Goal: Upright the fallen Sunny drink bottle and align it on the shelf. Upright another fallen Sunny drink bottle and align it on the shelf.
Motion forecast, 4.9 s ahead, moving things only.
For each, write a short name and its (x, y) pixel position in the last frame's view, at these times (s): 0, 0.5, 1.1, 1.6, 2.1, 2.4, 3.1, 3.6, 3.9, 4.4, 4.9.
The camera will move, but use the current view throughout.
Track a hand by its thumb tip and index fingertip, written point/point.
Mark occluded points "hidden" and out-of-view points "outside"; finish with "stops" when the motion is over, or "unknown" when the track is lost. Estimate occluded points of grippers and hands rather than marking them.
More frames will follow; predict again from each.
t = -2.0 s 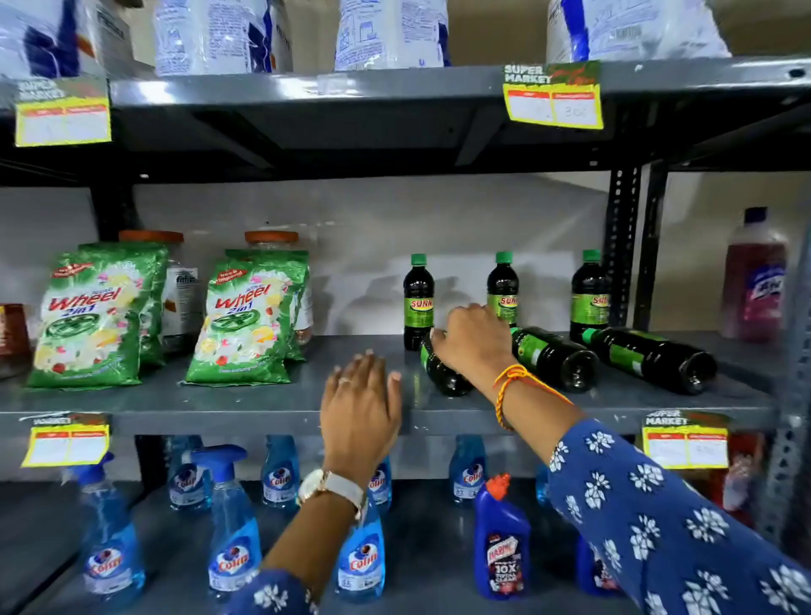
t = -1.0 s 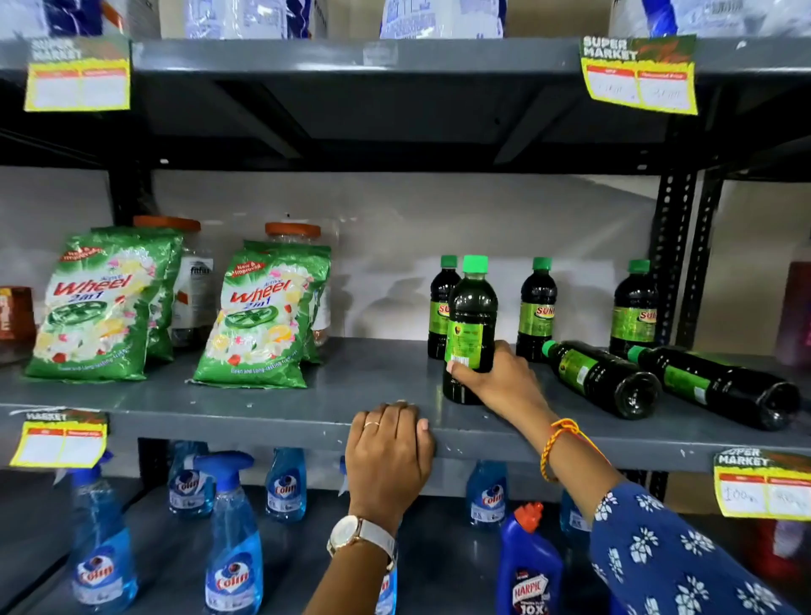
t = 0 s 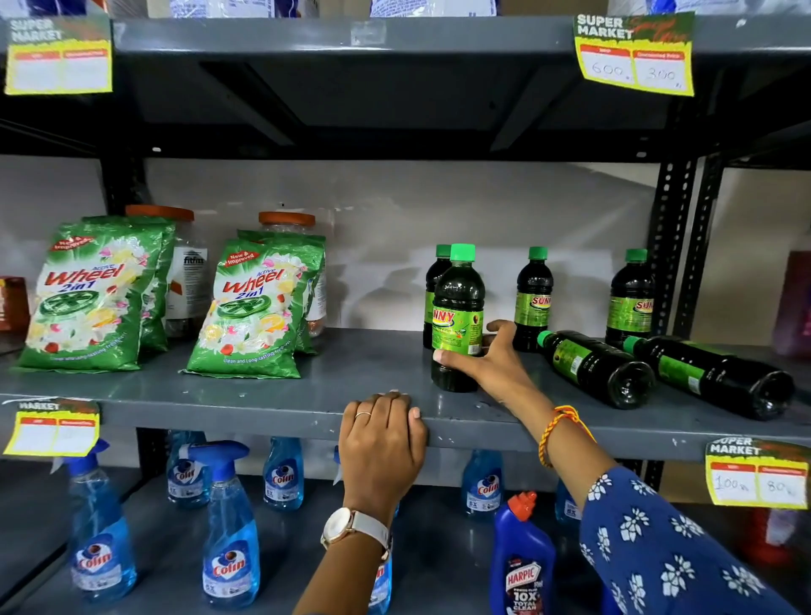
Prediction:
dark Sunny bottle with green cap: (593, 366) (593, 366) (593, 366) (593, 366) (593, 366) (593, 366) (584, 357) (578, 323) stops
left hand: (410, 409)/(405, 408) (411, 409)/(406, 407) (410, 407)/(404, 407) (412, 411)/(406, 418) (409, 411)/(403, 420) (412, 410)/(405, 415) (565, 401)/(555, 430) (571, 396)/(559, 425) (566, 399)/(557, 423) stops
right hand: (436, 355)/(480, 330) (439, 363)/(469, 340) (436, 364)/(468, 337) (444, 380)/(468, 345) (444, 391)/(469, 350) (442, 392)/(474, 348) (584, 363)/(589, 347) (549, 346)/(590, 341) (543, 352)/(595, 334) (556, 357)/(591, 334) (559, 352)/(590, 331)

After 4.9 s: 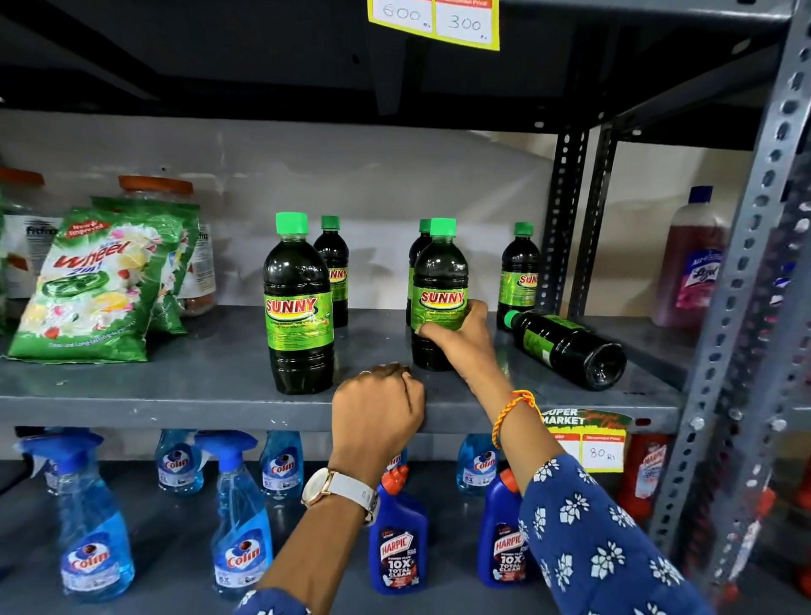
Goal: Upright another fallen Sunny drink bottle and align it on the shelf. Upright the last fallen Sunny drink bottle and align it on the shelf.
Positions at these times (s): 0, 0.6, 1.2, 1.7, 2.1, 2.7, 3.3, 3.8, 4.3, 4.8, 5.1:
dark Sunny bottle with green cap: (440, 297) (437, 296) (447, 310) stops
dark Sunny bottle with green cap: (565, 349) (565, 349) (565, 349) (565, 349) (559, 348) (551, 301) (552, 300) stops
left hand: (408, 378)/(401, 402) (406, 379)/(400, 404) (404, 383)/(397, 414) (406, 379)/(398, 408) (537, 369)/(533, 358) (553, 369)/(539, 402) (550, 369)/(540, 408) (551, 372)/(542, 409) (551, 366)/(533, 393) (550, 373)/(536, 409) (549, 375)/(536, 409)
right hand: (420, 328)/(455, 306) (416, 338)/(440, 317) (422, 361)/(438, 339) (422, 366)/(442, 343) (534, 307)/(567, 308) (548, 320)/(569, 315) (540, 334)/(558, 314) (538, 337)/(564, 314) (539, 339)/(573, 312) (537, 341)/(576, 312) (538, 346)/(568, 317)

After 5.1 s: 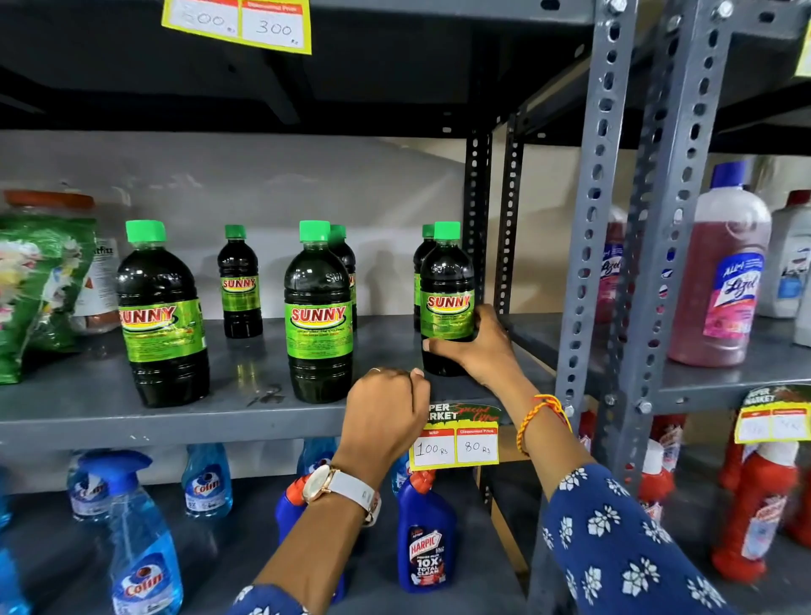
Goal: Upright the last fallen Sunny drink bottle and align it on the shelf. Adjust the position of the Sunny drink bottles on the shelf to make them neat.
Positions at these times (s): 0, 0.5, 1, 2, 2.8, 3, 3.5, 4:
dark Sunny bottle with green cap: (318, 316) (318, 316) (318, 316) (321, 312) (303, 311) (289, 316) (320, 309) (320, 308)
left hand: (419, 371)/(407, 407) (418, 372)/(409, 411) (413, 365)/(413, 370) (191, 385)/(158, 383) (191, 389)/(125, 348) (228, 378)/(138, 316) (354, 370)/(291, 348) (354, 368)/(294, 358)
right hand: (423, 344)/(459, 314) (436, 358)/(468, 322) (431, 358)/(475, 320) (290, 386)/(346, 352) (271, 381)/(360, 314) (361, 339)/(451, 287) (430, 379)/(442, 354) (431, 376)/(448, 347)

